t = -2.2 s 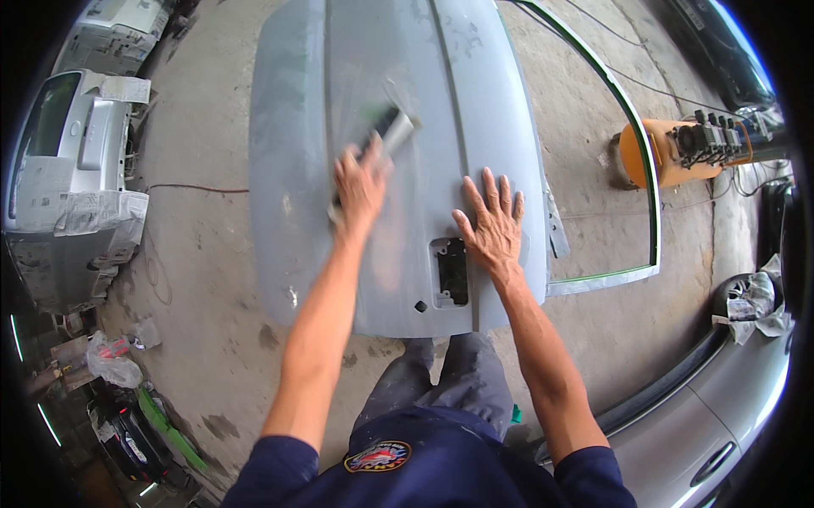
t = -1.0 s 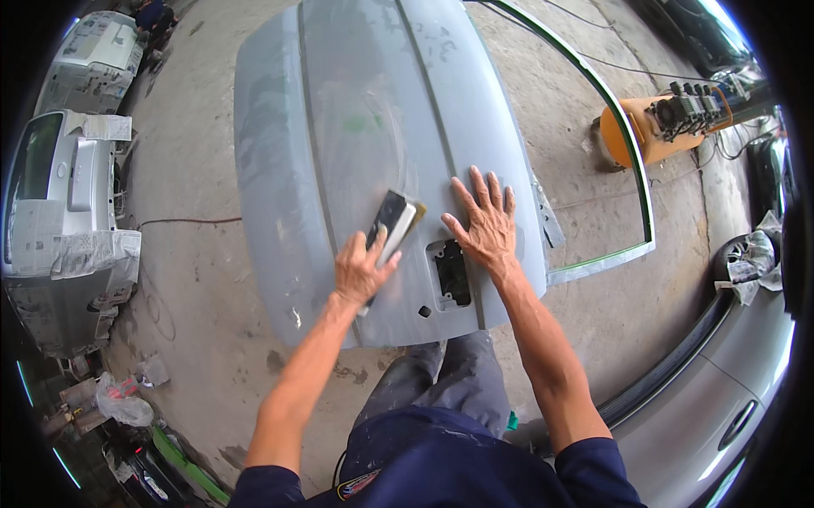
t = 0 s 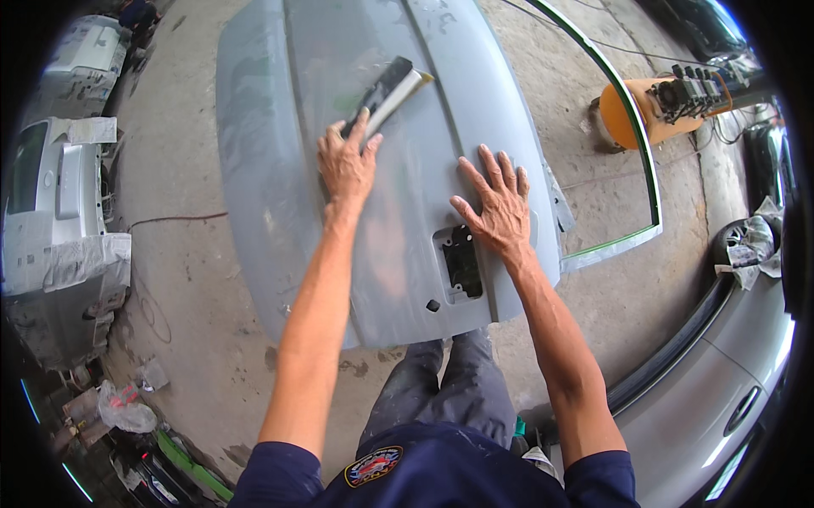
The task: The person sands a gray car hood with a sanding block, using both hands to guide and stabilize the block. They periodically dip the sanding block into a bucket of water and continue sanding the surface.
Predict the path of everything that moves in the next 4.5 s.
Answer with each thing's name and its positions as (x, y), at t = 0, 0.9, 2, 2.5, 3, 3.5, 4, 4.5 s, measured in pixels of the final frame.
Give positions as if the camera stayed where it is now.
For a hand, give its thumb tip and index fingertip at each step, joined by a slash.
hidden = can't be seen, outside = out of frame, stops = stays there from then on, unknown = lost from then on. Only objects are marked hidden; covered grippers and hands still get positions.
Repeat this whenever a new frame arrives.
sanding block wrapped in sandpaper: (366, 119) (375, 185) (346, 105) (382, 255) (380, 243) (365, 251) (360, 240) (338, 123)
left hand: (383, 143)/(371, 114) (371, 211)/(367, 182) (356, 129)/(344, 99) (401, 268)/(383, 233) (394, 255)/(379, 220) (383, 262)/(359, 232) (379, 245)/(353, 219) (350, 128)/(338, 99)

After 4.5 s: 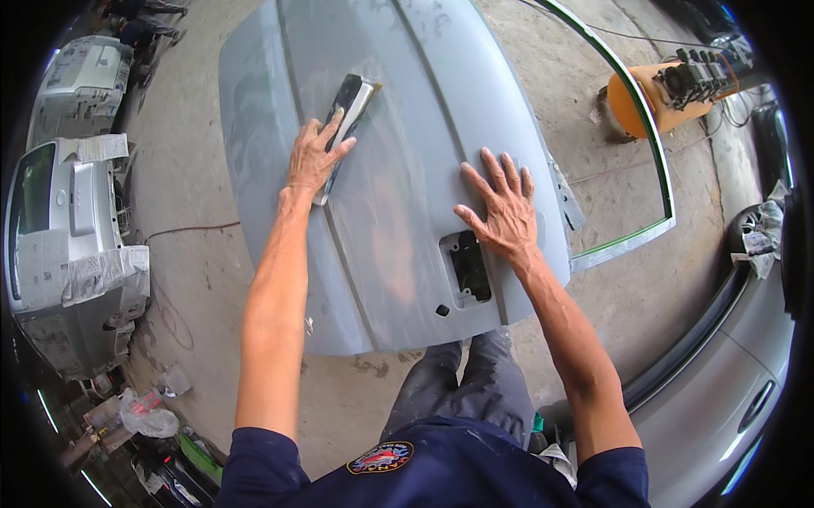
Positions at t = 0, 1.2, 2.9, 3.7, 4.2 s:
sanding block wrapped in sandpaper: (341, 133) (353, 133) (366, 136) (393, 260) (383, 244)
left hand: (353, 137)/(340, 109) (367, 154)/(351, 134) (381, 156)/(369, 126) (401, 259)/(386, 228) (398, 250)/(375, 220)

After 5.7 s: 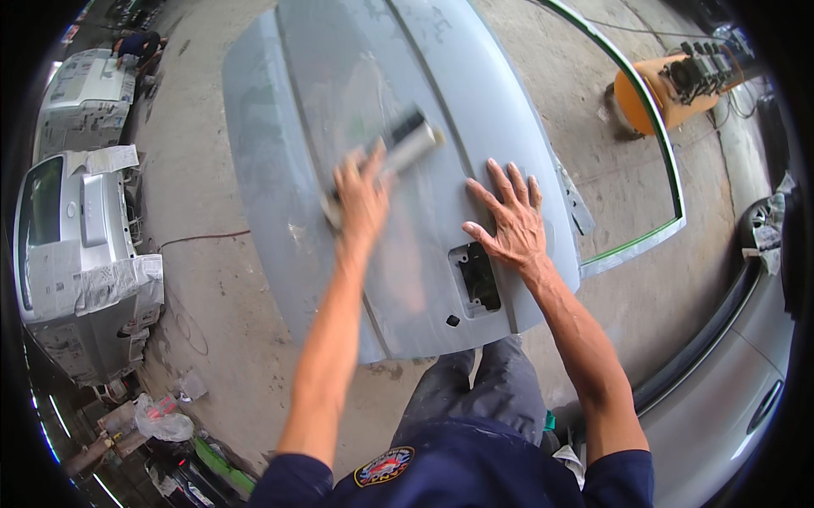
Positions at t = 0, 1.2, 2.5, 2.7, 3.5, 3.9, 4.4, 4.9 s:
sanding block wrapped in sandpaper: (380, 165) (373, 164) (394, 472) (375, 449) (387, 445) (354, 438) (366, 354) (543, 406)
left hand: (392, 184)/(381, 150) (391, 176)/(369, 149) (395, 470)/(395, 472) (379, 452)/(370, 449) (391, 446)/(384, 442) (340, 445)/(350, 428) (335, 361)/(368, 340) (545, 409)/(552, 385)
right hand: (461, 226)/(472, 182) (463, 225)/(473, 179) (332, 175)/(345, 121) (348, 223)/(359, 167) unknown

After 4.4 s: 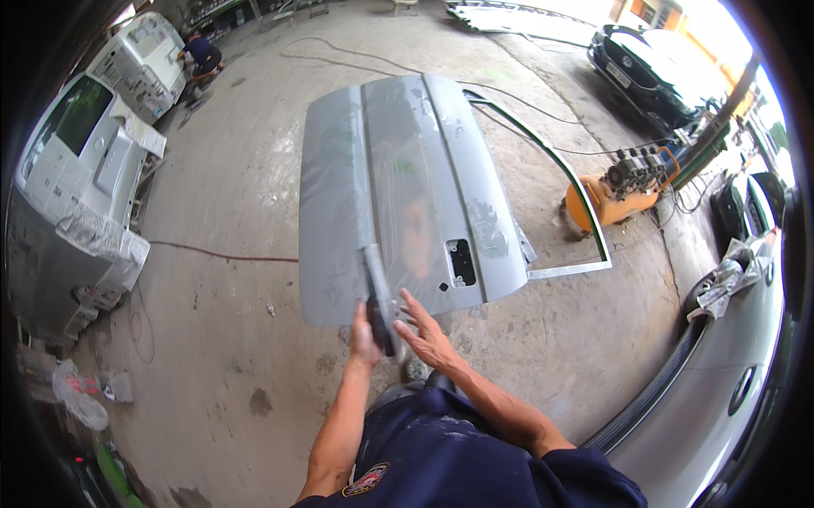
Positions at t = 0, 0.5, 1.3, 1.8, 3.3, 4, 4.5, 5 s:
sanding block wrapped in sandpaper: (380, 302) (515, 351) (273, 355) (178, 351) (272, 87) (337, 64) (374, 82) (399, 139)
left hand: (357, 301)/(382, 295) (517, 344)/(518, 335) (245, 346)/(281, 343) (164, 345)/(176, 336) (269, 83)/(280, 86) (336, 59)/(343, 72) (379, 77)/(381, 91) (415, 139)/(408, 148)
right hand: (394, 325)/(405, 290) (516, 360)/(527, 341) (418, 390)/(424, 376) (302, 342)/(311, 333) (274, 89)/(281, 79) (324, 56)/(337, 53) (372, 73)/(383, 76) (410, 134)/(410, 144)

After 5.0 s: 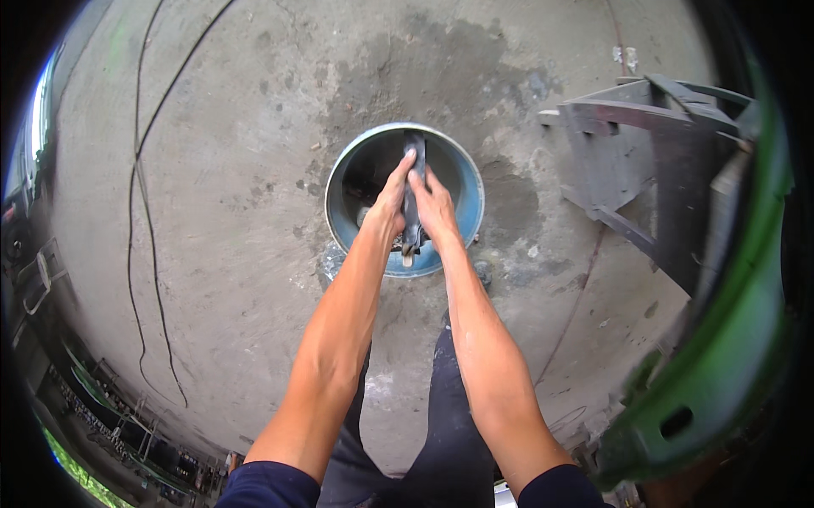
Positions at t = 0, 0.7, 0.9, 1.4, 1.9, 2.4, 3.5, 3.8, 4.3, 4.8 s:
sanding block wrapped in sandpaper: (413, 199) (412, 228) (419, 222) (387, 244) hidden (551, 468) (696, 386) (724, 328) (778, 225) (770, 252)
left hand: (408, 153)/(429, 170) (408, 167)/(425, 179) (411, 186)/(431, 197) (364, 274)/(397, 272) (590, 484)/(615, 360) (656, 349)/(691, 295) (756, 217)/(736, 255) (769, 216)/(758, 235) (763, 220)/(760, 217) (743, 278)/(736, 293)
right hand: (410, 171)/(417, 165) (414, 190)/(419, 197) (417, 181)/(416, 195) (373, 229)/(393, 218) unknown

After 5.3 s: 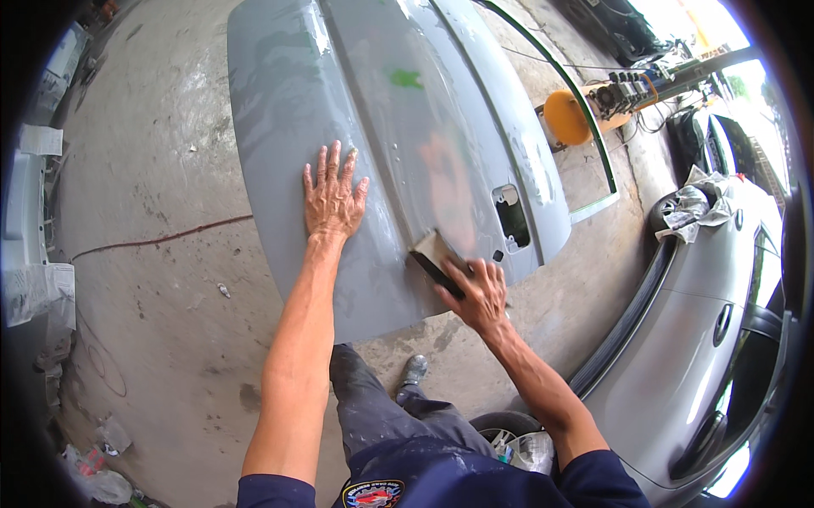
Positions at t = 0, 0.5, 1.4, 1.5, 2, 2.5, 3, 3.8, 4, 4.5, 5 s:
sanding block wrapped in sandpaper: (449, 272) (402, 90) (429, 245) (443, 269) (425, 204) (420, 127) (450, 273) (410, 142) (403, 174) (392, 101) (434, 215)
right hand: (438, 282)/(443, 254) (385, 104)/(394, 83) (421, 250)/(422, 220) (434, 280)/(433, 249) (419, 211)/(421, 183) (409, 140)/(406, 111) (444, 282)/(439, 254) (407, 170)/(413, 142) (397, 180)/(407, 153) (377, 106)/(389, 86) (441, 240)/(426, 214)

